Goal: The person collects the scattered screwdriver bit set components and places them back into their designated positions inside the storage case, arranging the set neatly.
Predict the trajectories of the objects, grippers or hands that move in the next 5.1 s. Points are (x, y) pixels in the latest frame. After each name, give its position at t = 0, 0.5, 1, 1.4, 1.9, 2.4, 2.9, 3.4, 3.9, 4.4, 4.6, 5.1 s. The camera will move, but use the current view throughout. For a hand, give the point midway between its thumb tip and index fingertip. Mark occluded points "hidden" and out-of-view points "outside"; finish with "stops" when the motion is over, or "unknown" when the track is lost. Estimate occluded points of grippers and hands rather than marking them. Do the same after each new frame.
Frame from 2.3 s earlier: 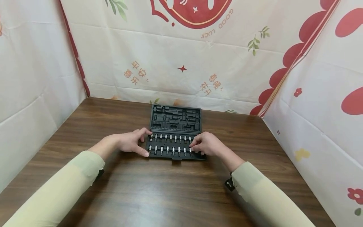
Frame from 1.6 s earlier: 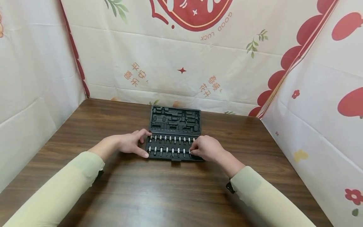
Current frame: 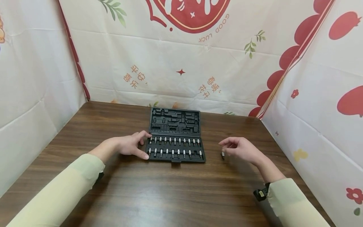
silver screwdriver socket bit: (223, 154) (223, 154) (223, 154) (224, 153) (223, 146) (219, 146) (211, 145) (202, 147) (195, 154) stops
right hand: (227, 148) (228, 155) (228, 156) (230, 154) (227, 146) (224, 146) (216, 144) (207, 148) (204, 152) stops

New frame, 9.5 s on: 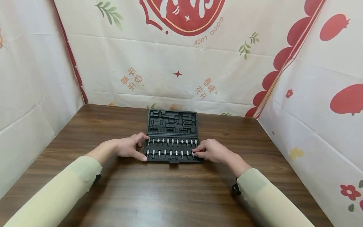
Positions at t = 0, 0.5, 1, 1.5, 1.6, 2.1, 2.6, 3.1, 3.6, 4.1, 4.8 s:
black plastic bit storage case: (173, 137) (173, 137) (173, 137) (173, 137) (173, 137) (174, 136) (174, 135) (174, 136) (174, 137) (175, 141) (175, 146)
left hand: (154, 148) (153, 147) (152, 146) (152, 146) (152, 146) (152, 146) (152, 146) (153, 146) (153, 147) (145, 138) (145, 133)
right hand: (200, 153) (201, 153) (213, 123) (211, 115) (211, 114) (207, 111) (209, 110) (208, 112) (207, 115) (208, 124) (208, 143)

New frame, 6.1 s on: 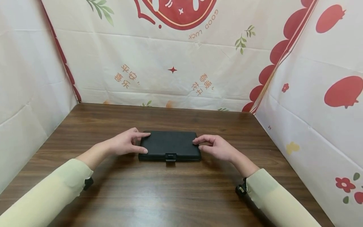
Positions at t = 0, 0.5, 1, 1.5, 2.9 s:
right hand: (202, 146) (196, 146) (177, 154) (177, 151) (177, 150)

